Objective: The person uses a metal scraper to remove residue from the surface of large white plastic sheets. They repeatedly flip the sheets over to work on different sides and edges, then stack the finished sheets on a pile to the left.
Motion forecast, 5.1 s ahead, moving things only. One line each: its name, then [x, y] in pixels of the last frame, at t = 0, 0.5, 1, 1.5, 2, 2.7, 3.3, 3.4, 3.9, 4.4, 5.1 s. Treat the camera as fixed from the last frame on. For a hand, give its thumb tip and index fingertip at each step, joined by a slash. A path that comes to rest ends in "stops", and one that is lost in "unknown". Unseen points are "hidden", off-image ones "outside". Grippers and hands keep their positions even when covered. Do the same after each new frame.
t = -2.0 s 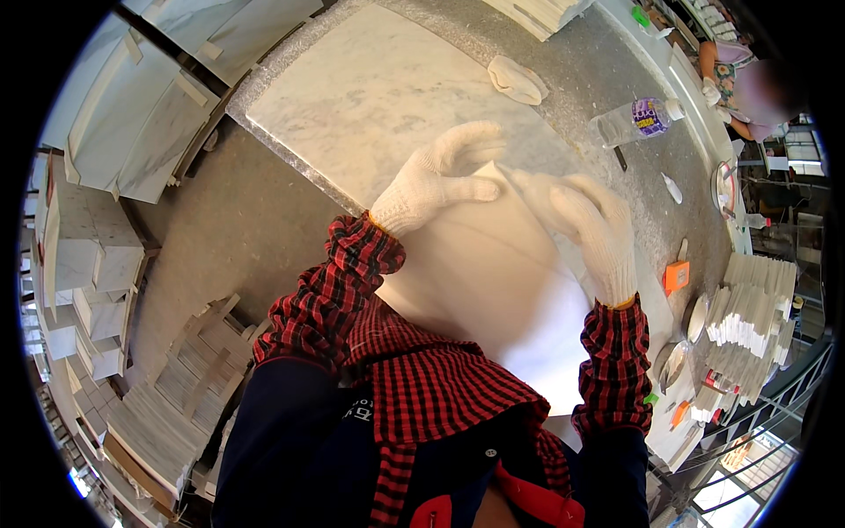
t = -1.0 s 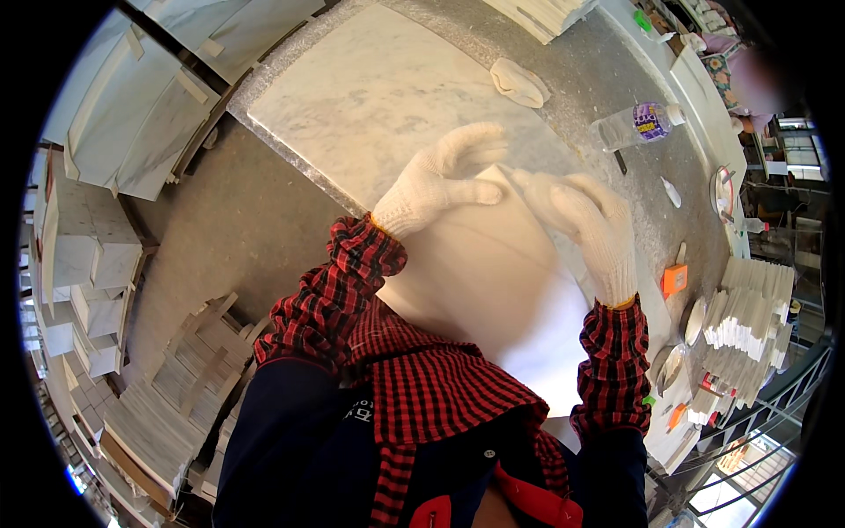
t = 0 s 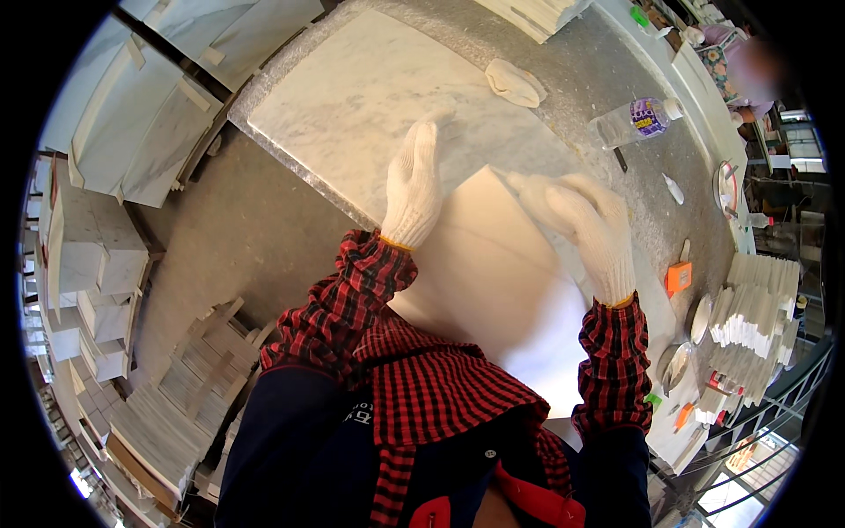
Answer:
large white rectangular sheet: [495, 290] [496, 292] [496, 292] [495, 291] [495, 291] [497, 292] [512, 298] [511, 299] [508, 314] [497, 311] [501, 329]
small white squeeze bottle: [533, 191] [539, 200] [545, 206] [534, 189] [530, 189] [593, 190] [664, 217] [659, 216] [656, 224] stops
left hand: [428, 124]/[445, 116] [431, 127]/[444, 117] [432, 125]/[447, 117] [429, 127]/[445, 117] [433, 127]/[448, 118] [432, 128]/[447, 127] [437, 125]/[444, 125] [436, 124]/[443, 124] [436, 124]/[437, 124] [419, 121]/[426, 118] [422, 116]/[417, 110]
right hand: [558, 195]/[545, 193] [561, 205]/[549, 202] [566, 209]/[551, 203] [559, 194]/[547, 194] [552, 193]/[542, 191] [608, 201]/[591, 200] [652, 219]/[656, 216] [647, 216]/[654, 217] [633, 223]/[643, 231] [649, 258]/[653, 260] [663, 388]/[663, 387]

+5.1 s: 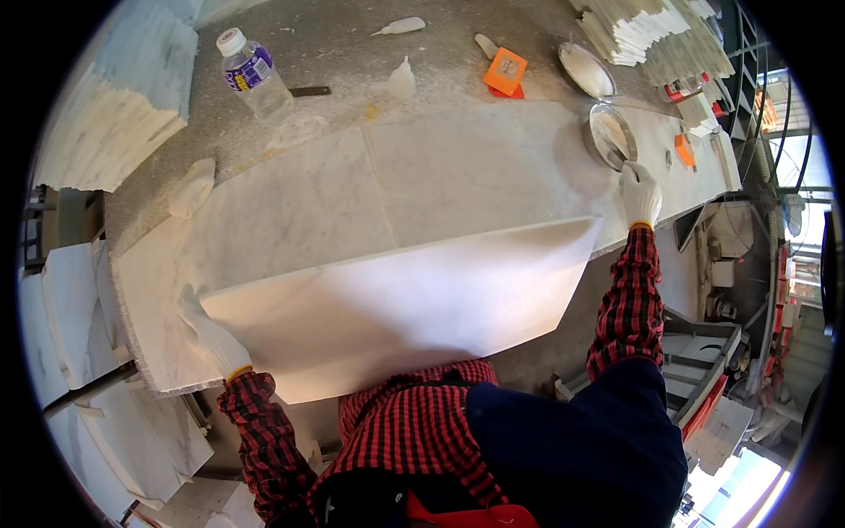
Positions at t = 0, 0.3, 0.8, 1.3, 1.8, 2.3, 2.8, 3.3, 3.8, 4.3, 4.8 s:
large white rectangular sheet: [412, 310] [412, 312] [399, 308] [346, 320] [336, 327] [325, 330] [326, 327] [324, 328] stops
flat metal scraper blade: [617, 152] [613, 152] [613, 146] [304, 185] [222, 273] [226, 277] [219, 282] stops
left hand: [181, 302]/[188, 286] [181, 303]/[189, 287] [194, 308]/[195, 292] [189, 295]/[207, 284] [194, 295]/[209, 278] [193, 297]/[207, 283] [196, 296]/[215, 283] stops
right hand: [627, 167]/[628, 163] [628, 157]/[623, 156] [625, 165]/[619, 169] [354, 168]/[346, 165] [250, 249]/[253, 246] [257, 255]/[254, 250] [248, 260]/[248, 254] [252, 260]/[250, 252] stops

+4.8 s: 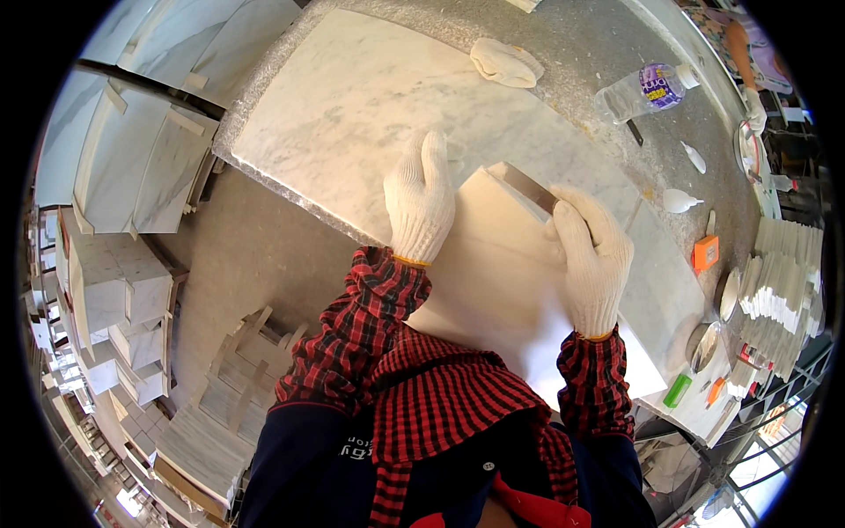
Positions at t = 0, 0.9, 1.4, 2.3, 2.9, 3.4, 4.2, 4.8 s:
large white rectangular sheet: [519, 296] [520, 296] [519, 299] [515, 297] [520, 302] [528, 296] [529, 306] [551, 322]
flat metal scraper blade: [527, 186] [522, 184] [527, 181] [548, 172] [549, 178] [587, 232] [554, 240] [528, 248]
left hand: [433, 136]/[448, 147] [431, 136]/[446, 145] [433, 135]/[446, 145] [445, 131]/[451, 135] [445, 128]/[452, 148] [441, 130]/[443, 138] [446, 189]/[445, 166] [460, 211]/[447, 185]
right hand: [566, 210]/[555, 194] [561, 208]/[552, 192] [567, 208]/[560, 190] [594, 186]/[580, 178] [593, 180]/[581, 176] [607, 267]/[603, 252] [568, 273]/[574, 261] [542, 277]/[549, 265]

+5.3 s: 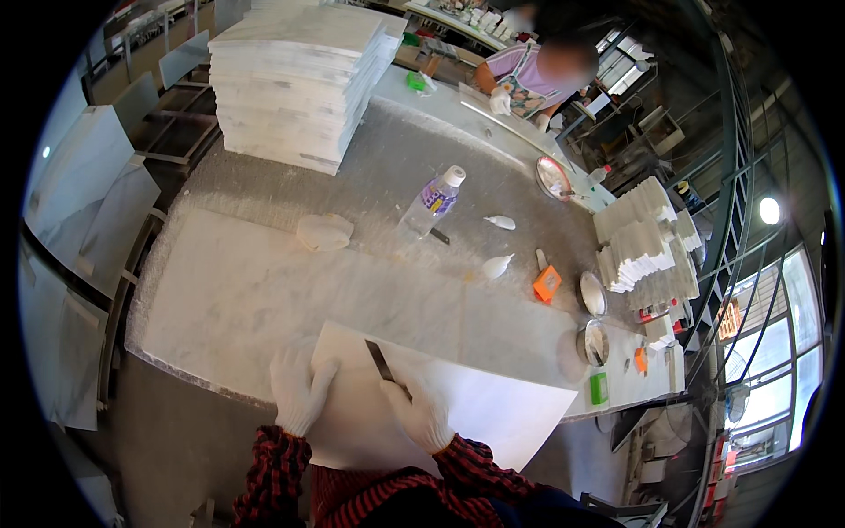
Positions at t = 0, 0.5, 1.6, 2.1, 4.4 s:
large white rectangular sheet: [436, 407] [434, 404] [431, 394] [431, 401] [401, 404]
flat metal scraper blade: [380, 362] [374, 352] [375, 378] [375, 369] [356, 336]
left hand: [329, 363]/[318, 343] [334, 365]/[320, 346] [338, 387]/[320, 360] [334, 376]/[319, 353] [343, 369]/[326, 346]
right hand: [385, 386]/[392, 366] [383, 377]/[388, 351] [381, 400]/[386, 373] [380, 391]/[387, 367] [361, 360]/[360, 323]

